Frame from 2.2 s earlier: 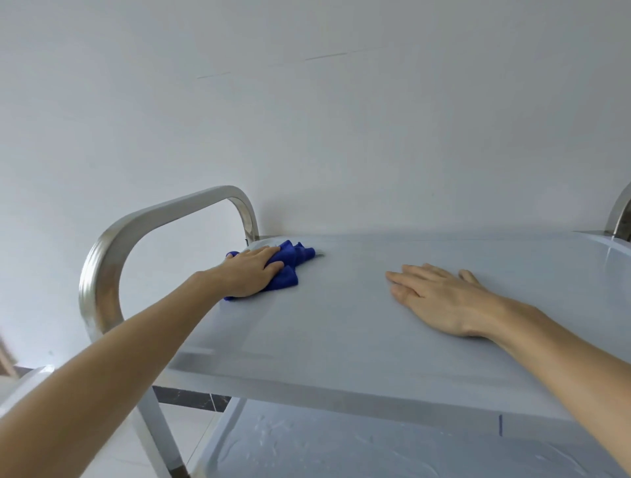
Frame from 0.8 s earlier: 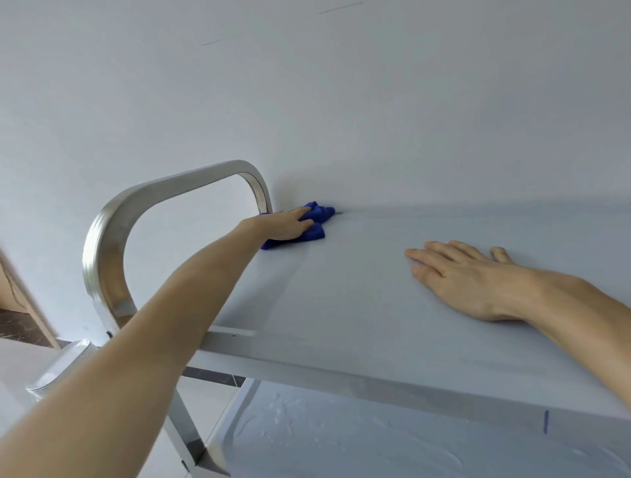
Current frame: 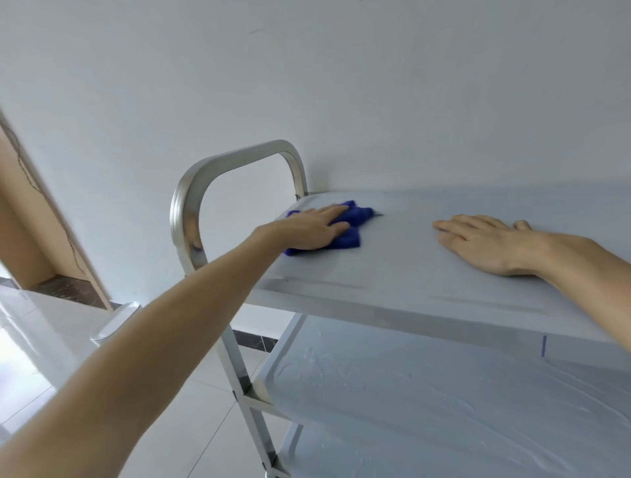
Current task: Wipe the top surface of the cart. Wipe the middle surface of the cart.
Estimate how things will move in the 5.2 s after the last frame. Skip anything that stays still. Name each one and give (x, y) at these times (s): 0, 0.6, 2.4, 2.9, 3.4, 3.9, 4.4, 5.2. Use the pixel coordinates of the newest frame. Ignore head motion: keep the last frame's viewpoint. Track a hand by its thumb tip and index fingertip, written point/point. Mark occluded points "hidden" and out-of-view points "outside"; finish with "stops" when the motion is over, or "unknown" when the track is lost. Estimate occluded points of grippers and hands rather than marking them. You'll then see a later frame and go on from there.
blue cleaning cloth: (337, 226) (290, 238) outside outside outside outside outside outside
left hand: (346, 224)/(346, 206) (290, 232)/(284, 217) unknown
right hand: (444, 228)/(436, 219) (439, 229)/(433, 218) outside outside unknown

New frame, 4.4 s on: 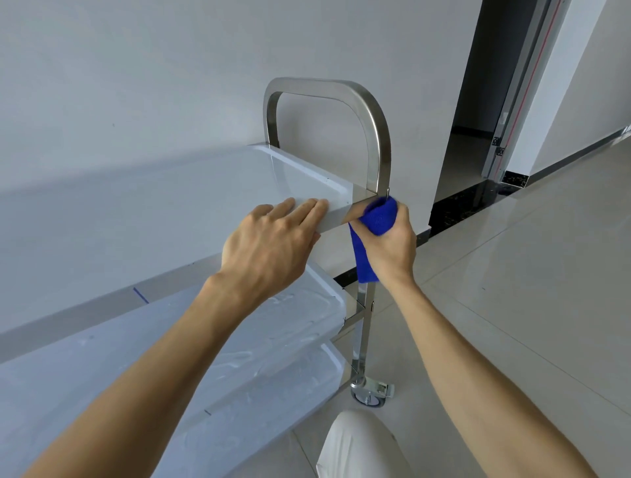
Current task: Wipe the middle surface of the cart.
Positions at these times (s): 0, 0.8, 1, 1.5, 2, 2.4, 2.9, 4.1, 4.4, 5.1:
blue cleaning cloth: (373, 232) (351, 301) (326, 299) (261, 351) (306, 321) (297, 351) (241, 376) (222, 399) (217, 397) (96, 455)
left hand: (311, 230)/(314, 203) (277, 303)/(297, 288) (218, 356)/(228, 335) (191, 378)/(203, 367) (191, 377)/(204, 364) (185, 381)/(201, 364) (183, 385)/(195, 363) (212, 386)/(195, 379) (191, 371)/(163, 363) (177, 429)/(171, 394)
right hand: (349, 221)/(380, 207) (337, 303)/(347, 280) (315, 310)/(316, 276) (230, 356)/(240, 345) (287, 306)/(295, 314) (302, 380)/(276, 340) (235, 414)/(210, 373) (235, 366)/(240, 360) (225, 350)/(249, 354) (277, 322)/(275, 315)

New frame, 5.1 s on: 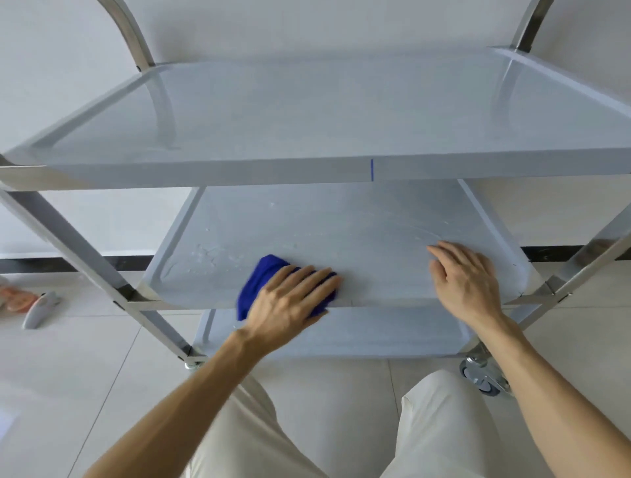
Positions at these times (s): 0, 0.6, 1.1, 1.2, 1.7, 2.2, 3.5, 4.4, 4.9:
blue cleaning cloth: (274, 287) (343, 289) (163, 299) (168, 302) (192, 294) (17, 299) (64, 241) (142, 301) (222, 297)
left hand: (327, 302)/(332, 273) (401, 302)/(384, 272) (197, 285)/(193, 269) (205, 280)/(200, 268) (229, 318)/(228, 270) outside (78, 212)/(25, 204) (121, 269)/(129, 266) (203, 261)/(219, 261)
right hand: (441, 260)/(436, 253) (442, 260)/(439, 250) (442, 263)/(436, 250) (431, 261)/(427, 250) (352, 270)/(353, 259) (347, 266)/(355, 259) (228, 294)/(222, 277) (225, 267)/(225, 270) (255, 280)/(254, 272)

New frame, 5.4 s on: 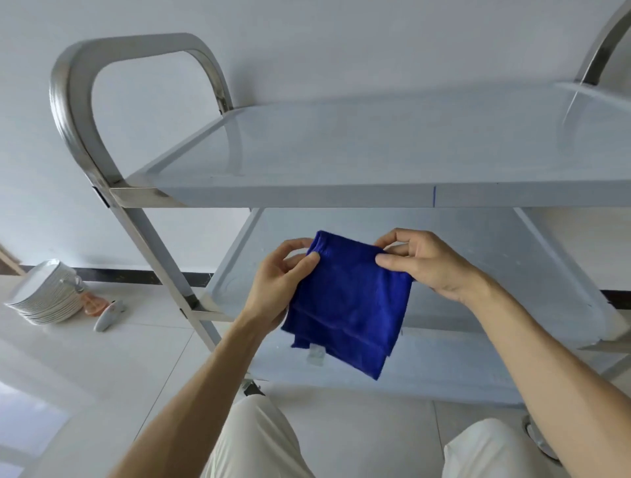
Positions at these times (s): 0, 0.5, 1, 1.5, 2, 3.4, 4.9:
blue cleaning cloth: (349, 302) (373, 291) (356, 261) (309, 271) (331, 218) (300, 225) (263, 251)
left hand: (317, 252)/(318, 246) (311, 275)/(320, 269) (273, 284)/(280, 282) (253, 278)/(264, 273) (255, 274)/(263, 272) (240, 275)/(250, 270) (167, 251)/(166, 258)
right hand: (376, 260)/(374, 255) (350, 278)/(356, 262) (324, 262)/(331, 235) (288, 281)/(283, 246) (305, 221)/(316, 202) (280, 230)/(275, 212) (226, 250)/(237, 235)

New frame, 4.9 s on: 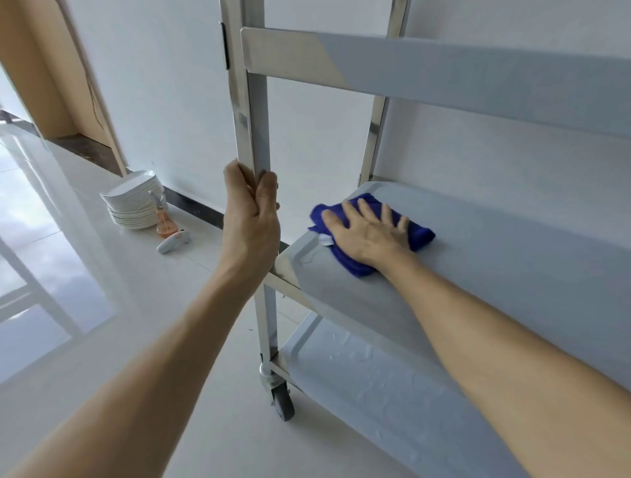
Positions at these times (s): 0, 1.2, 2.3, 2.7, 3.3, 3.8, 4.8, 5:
blue cleaning cloth: (369, 233) (459, 276) (562, 298) (548, 288) outside outside outside outside
left hand: (269, 174)/(264, 183) (273, 180)/(261, 181) (281, 221)/(237, 241) (455, 285)/(449, 265) (469, 297)/(469, 268) (473, 296)/(470, 266) (553, 332)/(558, 296) (565, 338)/(568, 299)
right hand: (327, 213)/(342, 202) (429, 278)/(411, 245) (522, 286)/(512, 256) (502, 271)/(507, 248) outside outside/(607, 363) outside outside

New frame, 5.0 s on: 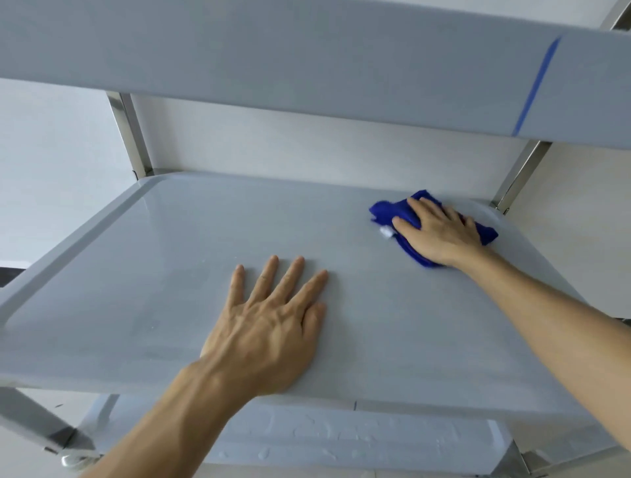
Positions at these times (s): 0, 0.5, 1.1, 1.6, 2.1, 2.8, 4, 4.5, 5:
blue cleaning cloth: (429, 227) (346, 226) (367, 252) (462, 215) (503, 235) (526, 265) (579, 350) (545, 342) (492, 344)
left hand: (315, 297)/(321, 256) (314, 294)/(323, 255) (314, 299)/(323, 255) (317, 298)/(323, 256) (318, 298)/(322, 253) (319, 297)/(325, 256) (402, 341)/(402, 296) (404, 337)/(405, 297) (389, 330)/(390, 309)
right hand: (398, 217)/(410, 200) (326, 234)/(316, 205) (344, 263)/(333, 225) (426, 206)/(440, 196) (487, 224)/(501, 212) (516, 252)/(532, 238) (552, 349)/(561, 304) (533, 329)/(525, 287) (474, 361)/(455, 300)

